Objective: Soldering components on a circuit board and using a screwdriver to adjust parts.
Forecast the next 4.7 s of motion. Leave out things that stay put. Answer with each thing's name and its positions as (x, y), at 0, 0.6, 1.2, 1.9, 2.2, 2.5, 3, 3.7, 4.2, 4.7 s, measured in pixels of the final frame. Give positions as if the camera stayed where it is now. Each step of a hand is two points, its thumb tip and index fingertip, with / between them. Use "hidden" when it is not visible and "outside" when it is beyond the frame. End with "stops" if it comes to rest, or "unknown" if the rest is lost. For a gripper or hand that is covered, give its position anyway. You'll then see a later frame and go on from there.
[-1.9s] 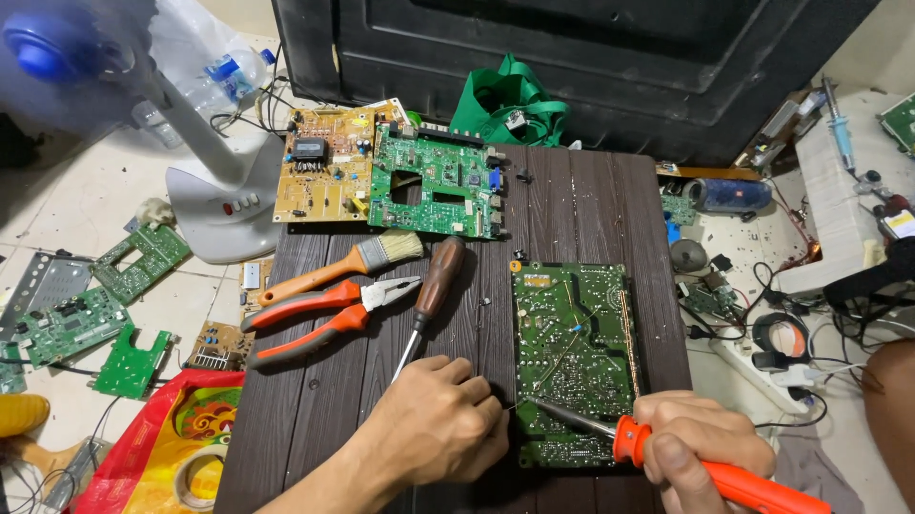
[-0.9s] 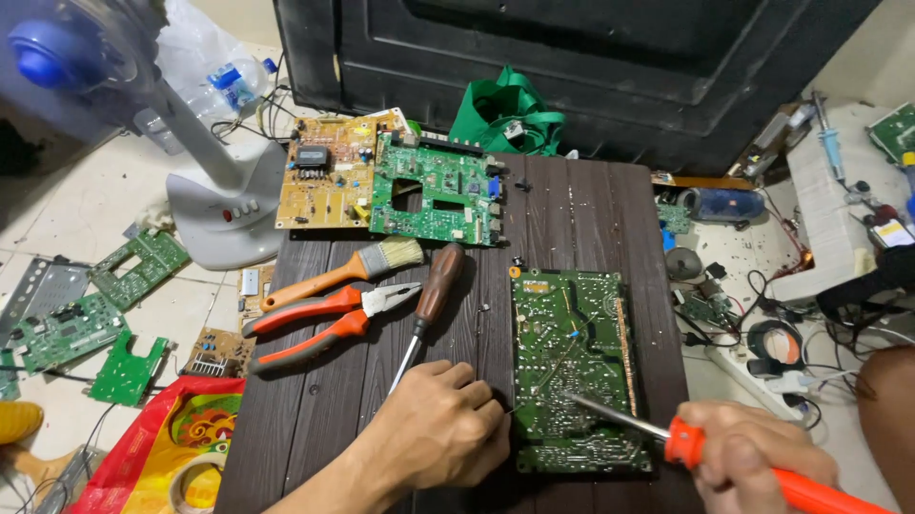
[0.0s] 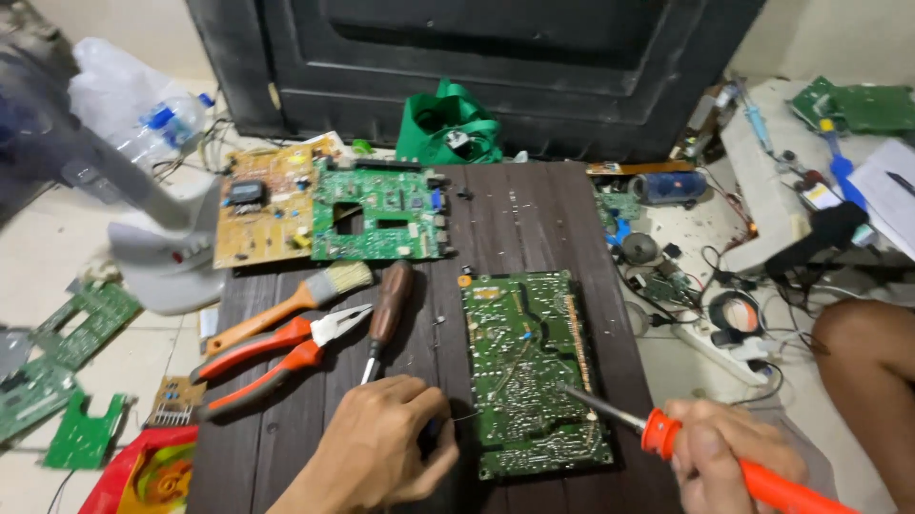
orange-handled soldering iron: (681, 441) (588, 456) (583, 457) (733, 404) (703, 401) (701, 403) (670, 381) (658, 378) (677, 381) (661, 380)
blue spool of solder wire: (427, 440) hidden hidden (417, 411) (413, 394) (415, 393) (427, 394) (427, 387) hidden hidden
left hand: (446, 431)/(430, 429) (443, 434)/(429, 436) (446, 425)/(426, 436) (441, 392)/(432, 393) (438, 380)/(432, 385) (439, 377)/(436, 377) (449, 383)/(445, 374) (443, 381)/(441, 375) stops
right hand: (703, 425)/(683, 477) (597, 444)/(593, 486) (592, 442)/(591, 490) (763, 385)/(734, 429) (725, 374)/(703, 425) (721, 378)/(703, 429) (676, 352)/(670, 403) (666, 348)/(656, 400) (687, 354)/(679, 401) (670, 350)/(660, 399)

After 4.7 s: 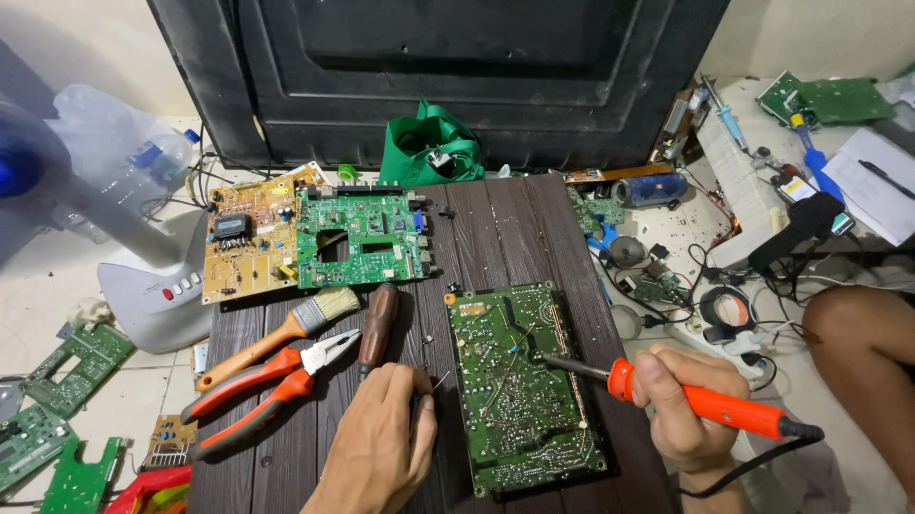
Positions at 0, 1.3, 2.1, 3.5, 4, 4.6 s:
orange-handled soldering iron: (643, 385) (627, 375) stops
right hand: (648, 356)/(645, 405) (620, 347)/(634, 403) (620, 354)/(635, 410) stops

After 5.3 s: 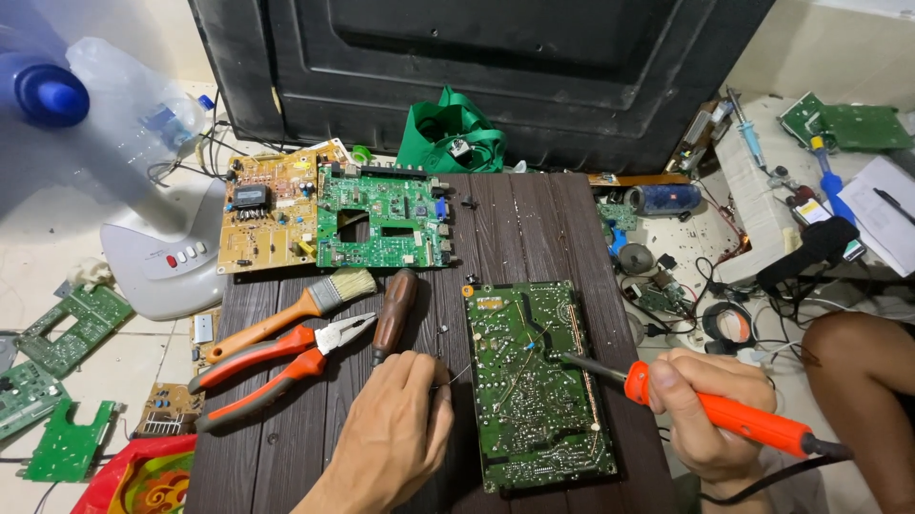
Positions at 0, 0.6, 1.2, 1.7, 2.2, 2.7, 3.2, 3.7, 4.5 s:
orange-handled soldering iron: (659, 388) (658, 389) (660, 390) (661, 393) (660, 391) (661, 393) (663, 395) (680, 396) (677, 395)
right hand: (658, 363)/(663, 419) (658, 363)/(665, 419) (658, 362)/(663, 420) (661, 364)/(662, 421) (659, 364)/(666, 420) (658, 367)/(663, 422) (661, 368)/(668, 424) (676, 371)/(680, 427) (673, 368)/(677, 424)

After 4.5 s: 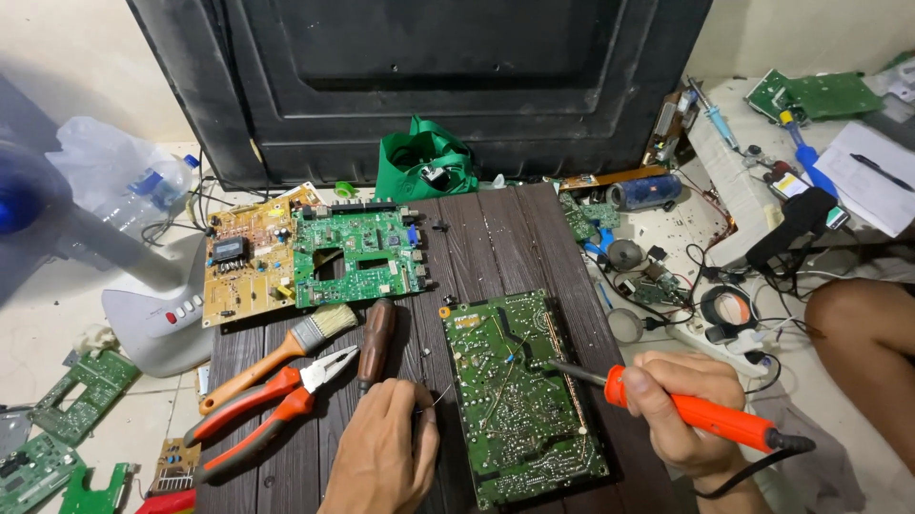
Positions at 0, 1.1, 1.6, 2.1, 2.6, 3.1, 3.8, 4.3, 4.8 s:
orange-handled soldering iron: (639, 393) (691, 413) (781, 415) (786, 412) (757, 417) (706, 424) (700, 457) (703, 462) (715, 431)
blue spool of solder wire: hidden hidden (533, 485) outside outside outside outside outside outside
left hand: (431, 417)/(426, 415) (427, 412)/(418, 418) (562, 461)/(553, 423) outside/(761, 501) outside outside/(558, 477) outside/(582, 502) outside/(613, 512) outside/(626, 488)
right hand: (629, 368)/(645, 421) (720, 415)/(690, 427) (772, 425)/(774, 423) (710, 501)/(798, 434) (689, 486)/(768, 441) (653, 498)/(715, 441) (643, 505)/(705, 473) outside/(706, 491) (653, 480)/(716, 461)

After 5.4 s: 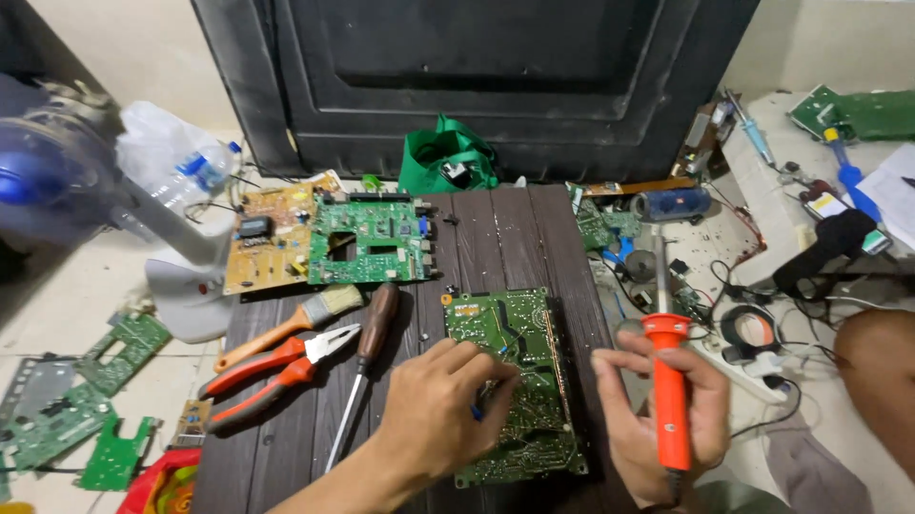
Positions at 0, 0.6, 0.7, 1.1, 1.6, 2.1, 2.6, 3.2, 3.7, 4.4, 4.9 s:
orange-handled soldering iron: (668, 351) (652, 430) (647, 430) (635, 420) (637, 421) (630, 417) (629, 414) (622, 415) (619, 412) (623, 413) (628, 414)
left hand: (511, 379)/(508, 380) (497, 364)/(488, 367) (498, 363)/(487, 369) (498, 366)/(488, 368) (498, 366)/(486, 373) (494, 367)/(483, 375) (496, 368)/(481, 380) (496, 369)/(483, 380) (494, 369)/(482, 382) stops
right hand: (604, 360)/(668, 351) (687, 443)/(660, 457) (677, 439)/(655, 456) (659, 426)/(641, 448) (663, 427)/(642, 445) (654, 423)/(635, 444) (653, 419)/(634, 436) (640, 417)/(627, 439) (637, 416)/(625, 436) (643, 419)/(630, 433) (646, 421)/(634, 438)

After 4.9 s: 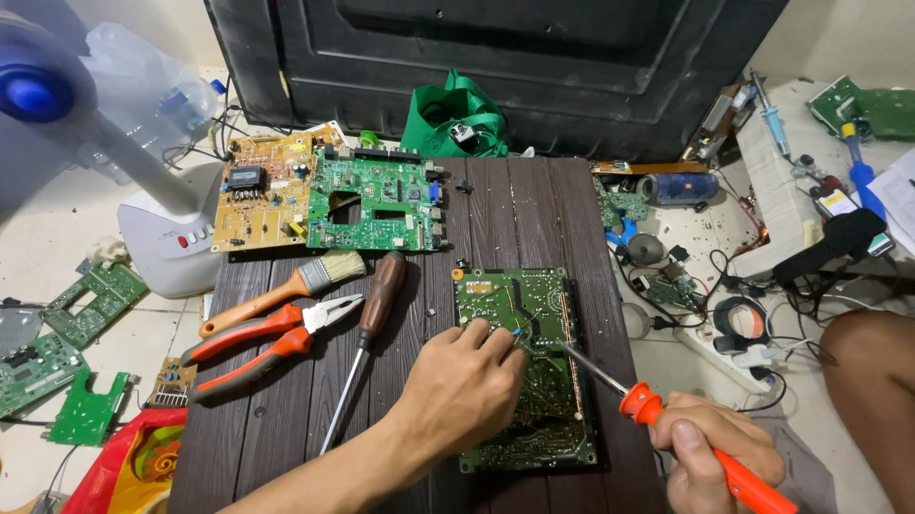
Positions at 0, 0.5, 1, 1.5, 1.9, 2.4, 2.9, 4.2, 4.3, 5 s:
orange-handled soldering iron: (659, 417) (654, 415) (655, 416) (655, 416) (653, 416) (660, 417) (661, 416) (641, 412) stops
right hand: (682, 427)/(662, 442) (678, 424)/(657, 438) (680, 424)/(659, 439) (677, 422)/(658, 438) (669, 421)/(653, 439) (677, 423)/(662, 445) (678, 424)/(663, 442) (656, 419)/(643, 438) stops

